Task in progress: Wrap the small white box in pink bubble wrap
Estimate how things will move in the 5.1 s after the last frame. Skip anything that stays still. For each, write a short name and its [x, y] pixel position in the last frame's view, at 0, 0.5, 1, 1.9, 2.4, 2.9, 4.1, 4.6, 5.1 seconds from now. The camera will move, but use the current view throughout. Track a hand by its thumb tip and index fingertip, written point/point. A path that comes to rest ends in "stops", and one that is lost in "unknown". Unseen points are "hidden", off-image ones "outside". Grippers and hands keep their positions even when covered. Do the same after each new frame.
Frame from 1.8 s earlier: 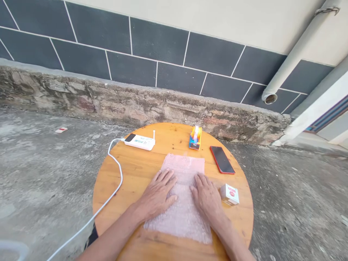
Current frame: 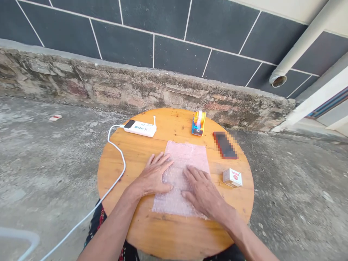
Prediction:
small white box: [233, 178] [233, 178] [233, 178] [233, 178] [233, 178] [233, 178] [186, 170] stops
left hand: [168, 187]/[174, 162] [168, 186]/[174, 163] outside outside unknown

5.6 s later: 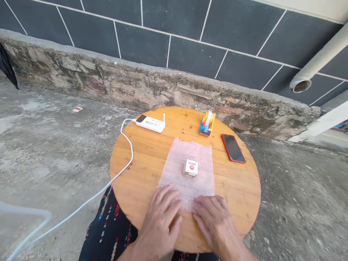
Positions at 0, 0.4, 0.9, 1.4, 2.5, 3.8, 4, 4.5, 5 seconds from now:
small white box: [191, 168] [191, 168] [191, 168] [191, 168] [192, 181] [188, 182] stops
pink bubble wrap sheet: [188, 175] [189, 173] [193, 169] [192, 167] [195, 171] [193, 168] [193, 167] [188, 168] [188, 168]
left hand: [174, 214]/[184, 205] [173, 203]/[182, 189] [186, 186]/[191, 189] [185, 187]/[188, 193] [189, 177]/[190, 179] [187, 174]/[187, 176] [187, 173]/[188, 175] [169, 174]/[173, 167] [163, 176]/[161, 172]
right hand: [199, 211]/[193, 210] [204, 205]/[196, 206] [211, 199]/[205, 202] [202, 166]/[195, 163] [202, 179]/[200, 176] [198, 189]/[189, 187] [193, 185]/[187, 184] stops

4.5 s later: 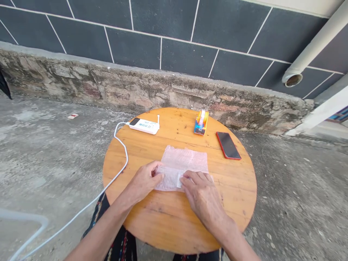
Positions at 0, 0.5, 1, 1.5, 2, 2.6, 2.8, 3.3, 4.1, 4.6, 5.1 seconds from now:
pink bubble wrap sheet: [182, 168] [182, 168] [183, 168] [183, 167] [183, 167] [185, 166] [186, 165] [189, 164] [191, 164] stops
left hand: [163, 175]/[166, 168] [156, 178]/[155, 173] [162, 181]/[159, 175] [167, 181]/[168, 182] [173, 181]/[172, 181] [174, 177]/[174, 178] [174, 177]/[175, 177] [179, 180]/[179, 182] [179, 177]/[180, 181] [182, 181]/[184, 186] [180, 181]/[184, 186]
right hand: [186, 183]/[181, 183] [186, 185]/[182, 185] [185, 186]/[182, 184] [185, 185]/[181, 183] [185, 185]/[180, 183] [184, 184]/[180, 183] [184, 184]/[180, 183] [186, 184]/[183, 178] [186, 186]/[183, 180] [193, 187]/[190, 167] [188, 189]/[187, 166]

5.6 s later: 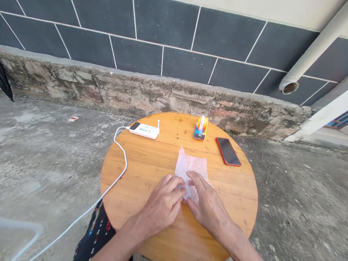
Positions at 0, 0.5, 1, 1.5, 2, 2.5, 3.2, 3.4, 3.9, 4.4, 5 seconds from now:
pink bubble wrap sheet: [191, 172] [194, 179] [194, 181] [192, 179] [190, 176] [190, 175] [189, 173] [188, 172] [185, 172] [185, 172] [188, 170]
right hand: [193, 198]/[186, 174] [203, 198]/[199, 177] [213, 204]/[212, 194] [198, 189]/[199, 198] [196, 191]/[201, 198] [196, 191]/[199, 196] [192, 190]/[192, 186] [191, 193]/[189, 186] [192, 195]/[185, 185] [190, 198]/[186, 176] [191, 199]/[183, 174]

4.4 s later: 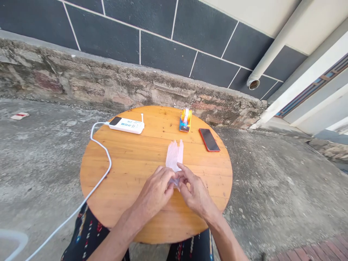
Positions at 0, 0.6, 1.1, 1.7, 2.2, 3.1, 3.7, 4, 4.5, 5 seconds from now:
pink bubble wrap sheet: [175, 161] [177, 159] [177, 158] [179, 164] [177, 163] [177, 164] [177, 165] [177, 165] [177, 176] [176, 180]
left hand: [170, 182]/[178, 181] [172, 187]/[180, 185] [174, 181]/[177, 185] [171, 182]/[177, 185] [172, 181]/[178, 184] [173, 180]/[178, 184] [173, 181]/[178, 184] [174, 180]/[179, 183] [176, 187]/[181, 187] [170, 204]/[184, 180]
right hand: [181, 183]/[176, 165] [182, 183]/[173, 163] [183, 183]/[176, 161] [188, 162]/[183, 164] [180, 160]/[178, 165] [187, 170]/[180, 166] [180, 194]/[181, 163] [182, 186]/[180, 165] [184, 194]/[179, 182] [180, 189]/[177, 181]

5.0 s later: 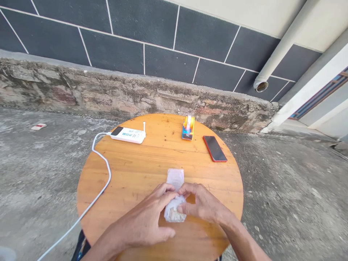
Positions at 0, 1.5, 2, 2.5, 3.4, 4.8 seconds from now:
small white box: [175, 211] [174, 199] [173, 192] [174, 187] [175, 193] [175, 193]
pink bubble wrap sheet: [175, 199] [174, 194] [173, 190] [174, 186] [175, 193] [175, 193]
left hand: [168, 230]/[185, 199] [160, 194]/[180, 186] [155, 198]/[173, 174] [169, 188]/[172, 172] [171, 192]/[174, 178] [170, 193]/[177, 183]
right hand: [179, 210]/[177, 200] [180, 209]/[170, 190] [174, 195]/[170, 188] [173, 184]/[173, 184] [175, 189]/[181, 183] [172, 171]/[176, 175]

